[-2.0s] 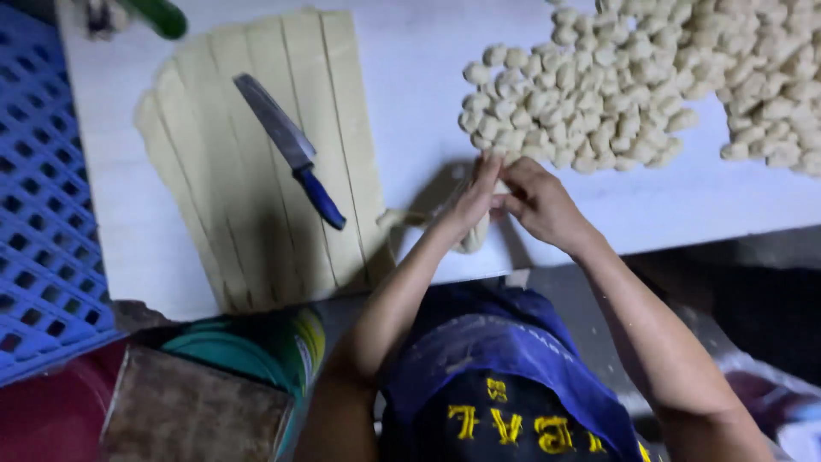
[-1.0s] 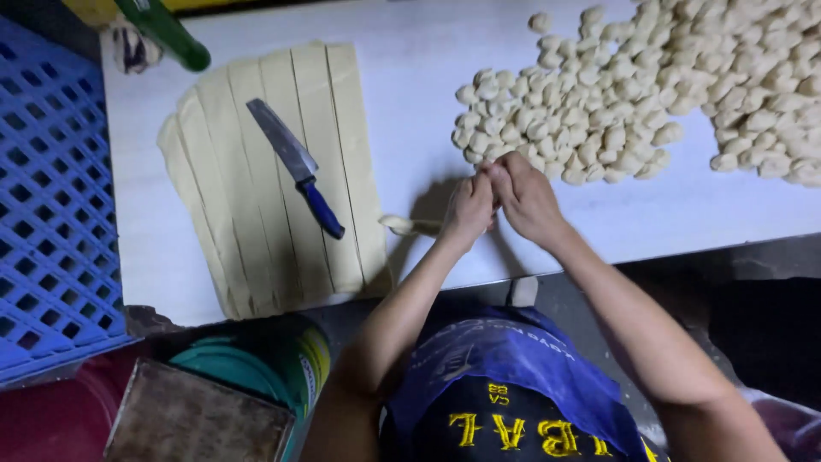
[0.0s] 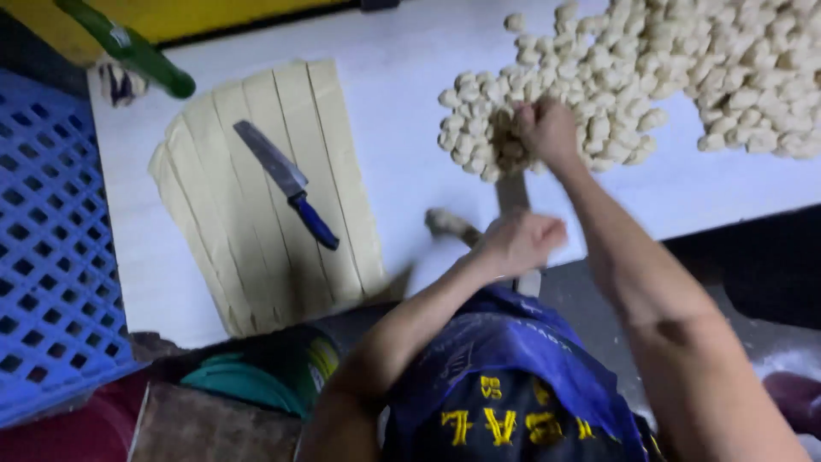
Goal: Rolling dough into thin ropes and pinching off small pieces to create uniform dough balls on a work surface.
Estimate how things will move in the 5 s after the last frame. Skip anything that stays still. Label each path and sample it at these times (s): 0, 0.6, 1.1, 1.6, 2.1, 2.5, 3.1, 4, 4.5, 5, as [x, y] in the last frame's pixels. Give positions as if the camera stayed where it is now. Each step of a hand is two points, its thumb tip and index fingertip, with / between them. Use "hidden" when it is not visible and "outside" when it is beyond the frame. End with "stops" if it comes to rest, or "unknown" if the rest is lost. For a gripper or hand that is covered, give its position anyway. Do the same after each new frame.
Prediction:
short dough rope: [472, 236] [494, 224] [483, 222] [487, 230] [507, 200] [501, 194] [519, 194] [503, 196] [569, 276] [519, 190]
left hand: [540, 222]/[540, 227] [503, 165]/[509, 204] [505, 158]/[514, 183] [551, 214]/[547, 229] [509, 162]/[516, 201] [521, 180]/[516, 188] [527, 191]/[524, 214] [498, 180]/[506, 219] [575, 223]/[575, 233] [498, 178]/[506, 212]
right hand: [523, 121]/[529, 121] [515, 151]/[513, 168] [503, 197]/[501, 171] [549, 129]/[560, 120] [516, 174]/[512, 170] [542, 169]/[565, 122] [533, 141]/[537, 158] [503, 196]/[497, 174] [551, 143]/[560, 147] [510, 205]/[514, 174]

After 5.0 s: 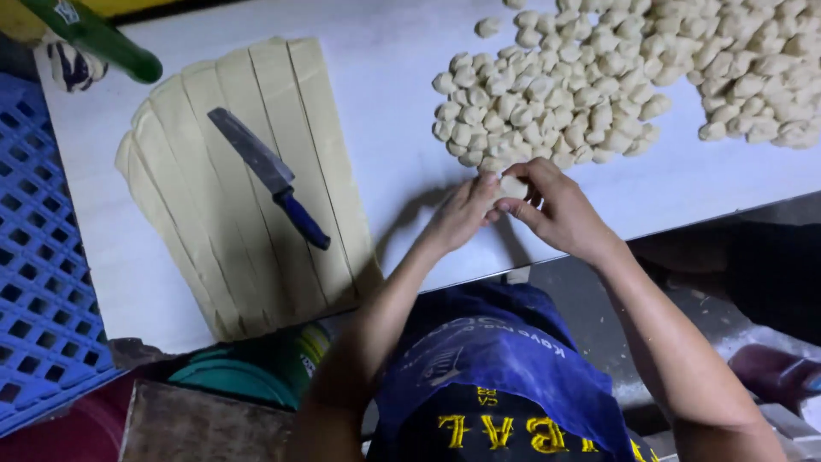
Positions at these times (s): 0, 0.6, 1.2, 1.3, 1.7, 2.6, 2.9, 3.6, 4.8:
short dough rope: [511, 187] [599, 264] [509, 185] [505, 185] [483, 190] hidden hidden hidden hidden
left hand: [488, 175]/[497, 209] [600, 249]/[576, 265] [503, 172]/[509, 205] [506, 179]/[514, 205] [474, 157]/[494, 164] [517, 198]/[529, 244] [675, 342]/[695, 331] [359, 285]/[376, 290] unknown
right hand: [502, 206]/[505, 171] [551, 140]/[563, 129] [508, 192]/[505, 177] [520, 182]/[514, 179] [505, 200]/[516, 150] [540, 192]/[532, 209] [566, 187]/[571, 197] [404, 213]/[397, 211] [358, 212]/[368, 172]

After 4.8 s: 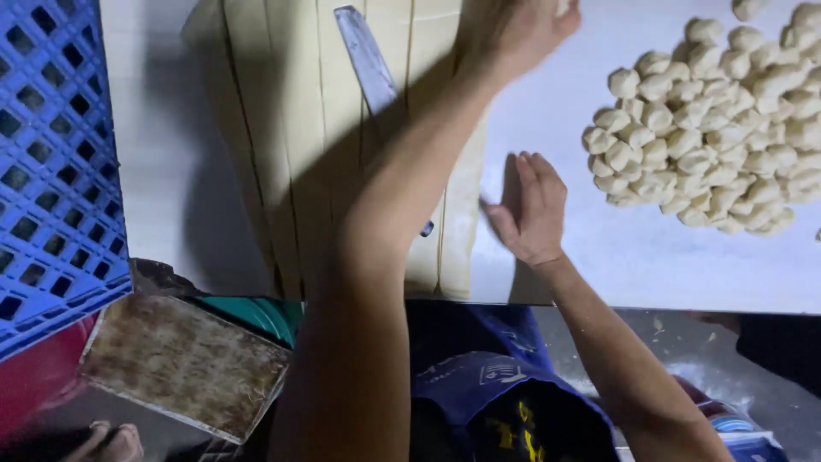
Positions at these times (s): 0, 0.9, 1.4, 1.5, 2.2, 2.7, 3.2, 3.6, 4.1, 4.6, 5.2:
long dough strip: hidden [627, 288] [629, 269] [636, 257] [625, 248] [634, 271] [629, 274] [589, 293] [472, 234] [491, 248] [509, 231]
right hand: [498, 209]/[523, 164] [717, 354]/[723, 301] [575, 249]/[577, 220] [579, 230]/[581, 208] [577, 199]/[576, 174] [576, 271]/[593, 243] [682, 327]/[707, 286] [652, 330]/[660, 299] [575, 263]/[578, 226] [606, 307]/[625, 272] [641, 250]/[650, 224]

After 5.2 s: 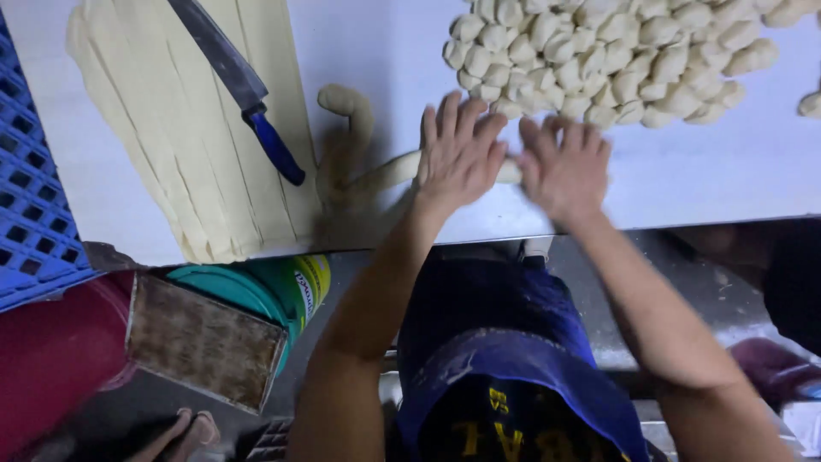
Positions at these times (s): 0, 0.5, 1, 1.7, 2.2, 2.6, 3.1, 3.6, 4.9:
long dough strip: [400, 169] [397, 192] [410, 179] [411, 186] [406, 178] [448, 211] [372, 219] [325, 214] [361, 207]
left hand: [503, 145]/[501, 119] [508, 230]/[499, 193] [562, 164]/[546, 114] [499, 210]/[486, 164] [472, 166]/[447, 116] [496, 211]/[477, 171] [524, 220]/[538, 193] [442, 200]/[456, 230] [471, 167]/[488, 185]
right hand: [518, 156]/[529, 126] [523, 256]/[542, 205] [554, 178]/[563, 135] [530, 243]/[553, 198] [561, 167]/[571, 141] [594, 247]/[602, 207] [549, 265]/[545, 232] [439, 230]/[447, 194] [473, 215]/[482, 176]

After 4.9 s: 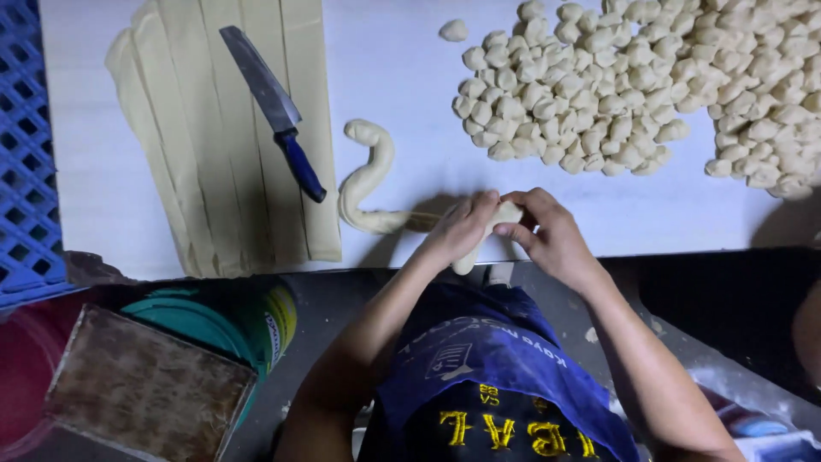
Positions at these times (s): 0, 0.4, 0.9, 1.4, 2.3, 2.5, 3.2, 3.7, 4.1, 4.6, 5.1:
long dough strip: [395, 221] [400, 228] [391, 232] [390, 233] [383, 240] [383, 238] [386, 232] [387, 226] [376, 231] [369, 225] [356, 219]
small dough ball: hidden hidden hidden hidden hidden hidden hidden hidden hidden [490, 195] [440, 120]
left hand: [497, 188]/[504, 208] [510, 198]/[514, 230] [489, 171]/[498, 203] [533, 200]/[539, 194] [498, 172]/[493, 181] [501, 190]/[508, 222] [497, 180]/[509, 213] [494, 171]/[494, 174] [523, 209]/[514, 238] [470, 188]/[485, 215] [456, 167]/[464, 166]
right hand: [497, 228]/[504, 197] [525, 176]/[519, 193] [496, 204]/[497, 177] [538, 167]/[545, 121] [490, 215]/[490, 190] [513, 179]/[507, 183] [508, 187]/[501, 179] [485, 221]/[482, 185] [515, 139]/[513, 152] [477, 199]/[476, 180] [478, 199]/[486, 150]

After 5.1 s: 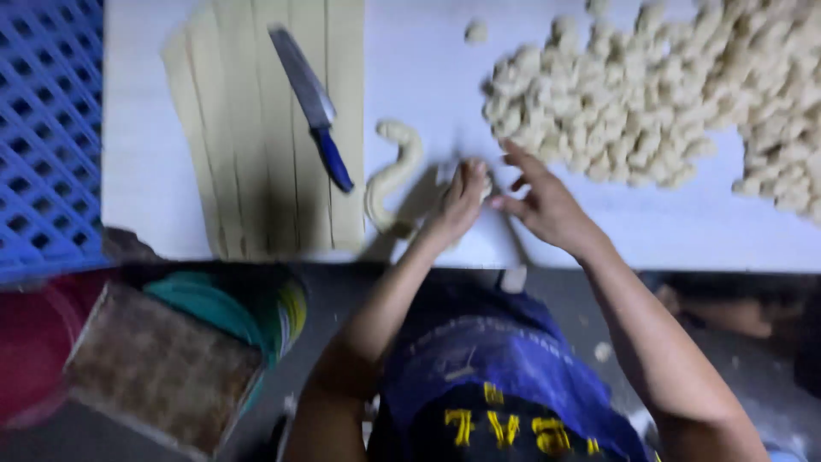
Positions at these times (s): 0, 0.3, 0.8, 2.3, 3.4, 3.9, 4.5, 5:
long dough strip: [380, 213] [388, 225] [390, 208] [396, 209] [416, 206] [435, 186] [444, 193] [437, 185]
small dough ball: [474, 122] [449, 77] stops
left hand: [481, 170]/[488, 171] [488, 191]/[494, 209] [475, 179]/[484, 196] [487, 191]/[498, 196] [476, 198]/[484, 226] [478, 178]/[483, 177] [511, 224]/[512, 225] [489, 185]/[492, 204]
right hand: [500, 201]/[511, 155] [499, 194]/[494, 181] [482, 221]/[476, 178] [479, 214]/[484, 172] [483, 195]/[481, 193] [473, 226]/[473, 195] [493, 165]/[511, 134] [502, 191]/[496, 195]

